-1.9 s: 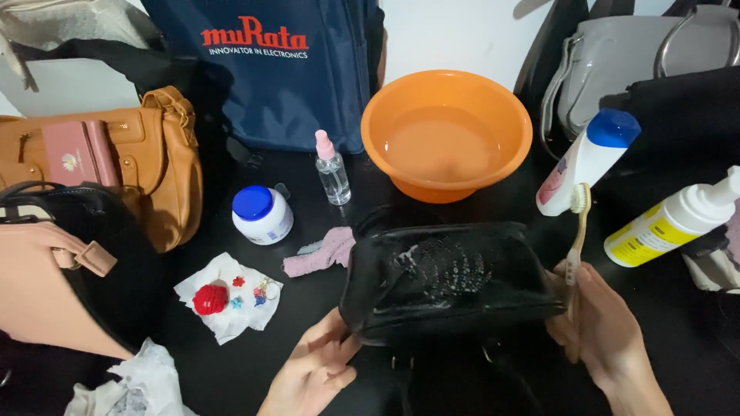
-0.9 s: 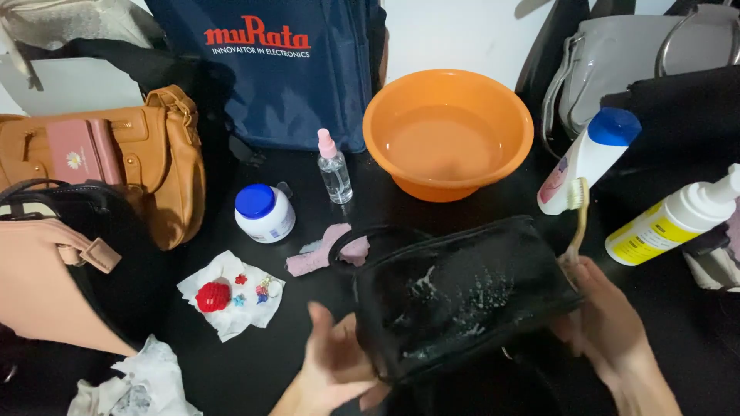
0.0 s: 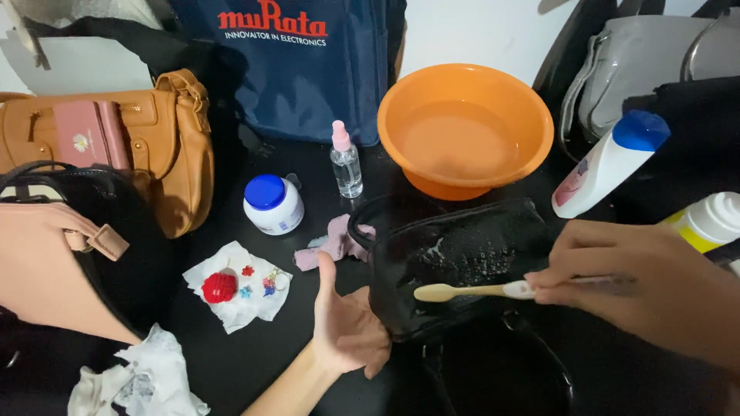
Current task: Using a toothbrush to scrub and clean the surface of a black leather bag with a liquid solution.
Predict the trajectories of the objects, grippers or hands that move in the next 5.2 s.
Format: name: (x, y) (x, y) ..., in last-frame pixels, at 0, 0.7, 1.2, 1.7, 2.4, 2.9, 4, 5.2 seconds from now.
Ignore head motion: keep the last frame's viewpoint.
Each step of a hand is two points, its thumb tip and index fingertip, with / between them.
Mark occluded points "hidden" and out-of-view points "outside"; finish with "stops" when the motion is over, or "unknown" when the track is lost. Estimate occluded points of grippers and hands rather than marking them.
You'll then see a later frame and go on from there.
black leather handbag: (462, 268) (464, 269) (461, 275) (453, 264) (459, 274) (453, 269) (439, 269) (436, 269)
wooden toothbrush: (520, 289) (544, 280) (483, 253) (473, 267) (485, 260) (493, 285) (577, 290) (576, 297)
left hand: (318, 252)/(395, 280) (323, 255)/(402, 267) (314, 258)/(415, 276) (364, 279)/(417, 285) (360, 272)/(400, 275) (360, 269)/(405, 278) (340, 267)/(353, 288) (380, 322)/(349, 225)
right hand: (545, 297)/(541, 290) (564, 298)/(549, 287) (510, 268)/(507, 260) (494, 266)/(492, 259) (508, 272)/(499, 269) (521, 292)/(503, 284) (603, 304)/(590, 286) (594, 317)/(580, 297)

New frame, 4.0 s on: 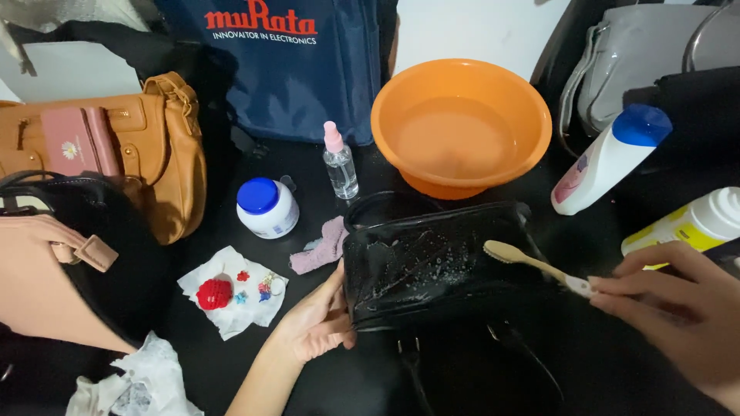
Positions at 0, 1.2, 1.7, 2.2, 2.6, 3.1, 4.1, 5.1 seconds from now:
black leather handbag: (439, 266) (435, 266) (420, 268) (419, 268) (419, 269) (420, 270) (426, 275) (430, 273)
wooden toothbrush: (578, 285) (578, 292) (554, 291) (540, 303) (560, 313) (571, 311) hidden (542, 287)
left hand: (339, 265)/(352, 286) (380, 321)/(347, 224) (357, 318)/(338, 228) (360, 316)/(339, 226) (361, 315)/(342, 224) (362, 316)/(344, 224) (368, 319)/(347, 221) (370, 317)/(350, 225)
right hand: (605, 299)/(592, 281) (597, 312)/(582, 292) (563, 311)/(556, 300) (547, 322)/(548, 307) (572, 336)/(563, 320) (601, 336)/(585, 309) unknown

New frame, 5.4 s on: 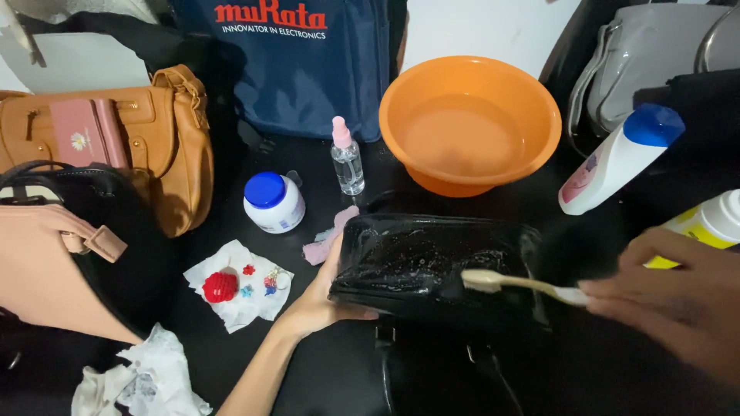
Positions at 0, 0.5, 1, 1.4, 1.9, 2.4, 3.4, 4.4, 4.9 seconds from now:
wooden toothbrush: (570, 295) (500, 293) (524, 329) (564, 280) (598, 269) (614, 310) (559, 306) (563, 274) (564, 315)
left hand: (378, 313)/(359, 218) (384, 311)/(360, 222) (395, 322)/(362, 231) (397, 320)/(363, 228) (393, 317)/(362, 227) (393, 315)/(364, 226) (378, 318)/(351, 208) stops
right hand: (594, 308)/(568, 278) (544, 312)/(529, 292) (569, 348)/(546, 316) (600, 308)/(581, 286) (625, 283)/(619, 264) (635, 323)/(615, 308) (567, 318)/(565, 317) (571, 293)/(571, 284) (571, 329)/(568, 321)

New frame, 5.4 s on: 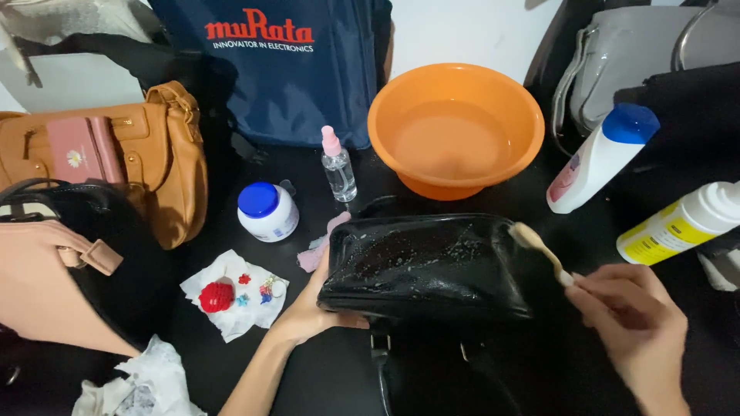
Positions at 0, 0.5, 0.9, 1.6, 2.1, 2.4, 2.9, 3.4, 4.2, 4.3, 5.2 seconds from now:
wooden toothbrush: (565, 278) (558, 283) (575, 273) (573, 293) (601, 324) (591, 327) (568, 294) (596, 316) (592, 277) (608, 297) (616, 278)
left hand: (368, 321)/(341, 217) (369, 321)/(342, 224) (366, 322)/(344, 224) (367, 323)/(341, 223) (367, 322)/(340, 222) (369, 323)/(344, 223) (367, 321)/(342, 223) (370, 322)/(349, 225) (381, 322)/(354, 233) stops
right hand: (568, 296)/(571, 283) (565, 296)/(569, 285) (582, 296)/(586, 280) (585, 316)/(588, 296) (614, 341)/(606, 319) (602, 343)/(594, 323) (588, 318)/(580, 301) (607, 335)/(596, 314) (614, 299)/(605, 276) (617, 303)/(624, 292) (631, 290)/(624, 275)

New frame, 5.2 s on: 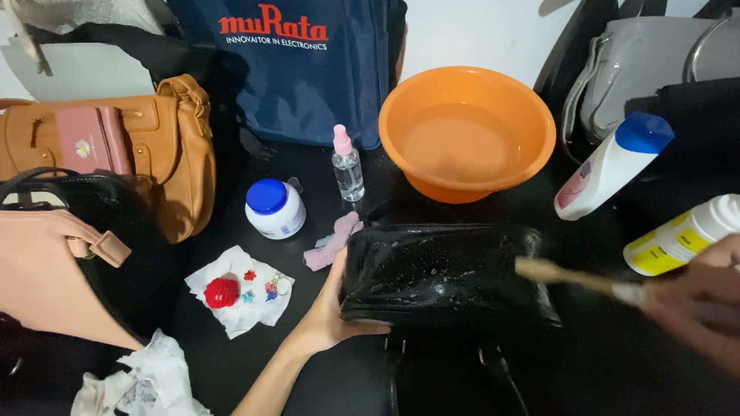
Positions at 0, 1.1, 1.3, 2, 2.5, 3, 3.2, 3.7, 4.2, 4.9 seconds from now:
wooden toothbrush: (627, 291) (610, 266) (577, 275) (567, 242) (505, 282) (533, 238) (511, 268) (471, 248) (477, 266) (437, 247)
right hand: (643, 304)/(635, 289) (630, 284)/(622, 268) (599, 299)/(588, 273) (591, 263)/(584, 240) (539, 282)/(519, 270) (558, 257)/(550, 240) (535, 271)/(527, 257) (500, 257)/(496, 246) (502, 275)/(498, 271) (490, 229)/(495, 232)

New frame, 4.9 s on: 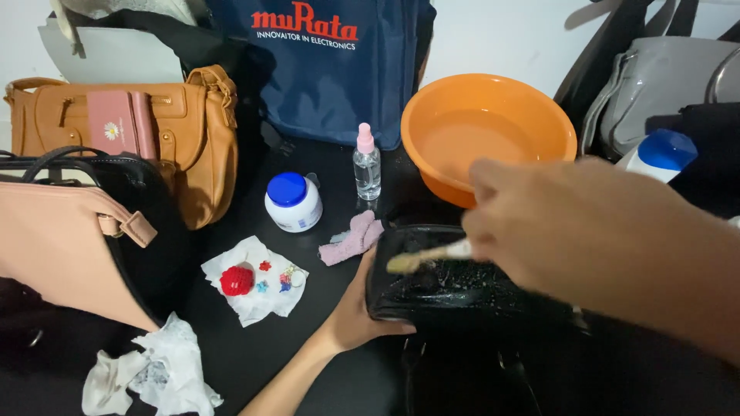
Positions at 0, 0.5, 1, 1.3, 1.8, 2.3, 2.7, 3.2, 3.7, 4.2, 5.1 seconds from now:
wooden toothbrush: (459, 248) (428, 242) (505, 231) (512, 235) (490, 241) (499, 252) (468, 285) (548, 289) (511, 251) (534, 244) (532, 248)
right hand: (514, 234)/(519, 237) (470, 222)/(471, 229) (524, 236)/(523, 226) (530, 243)/(527, 236) (512, 246)/(511, 238) (527, 266)/(521, 254) (500, 291)/(496, 293) (563, 296)/(555, 283) (541, 266)/(529, 245) (549, 268)/(552, 253) (549, 267)/(546, 253)

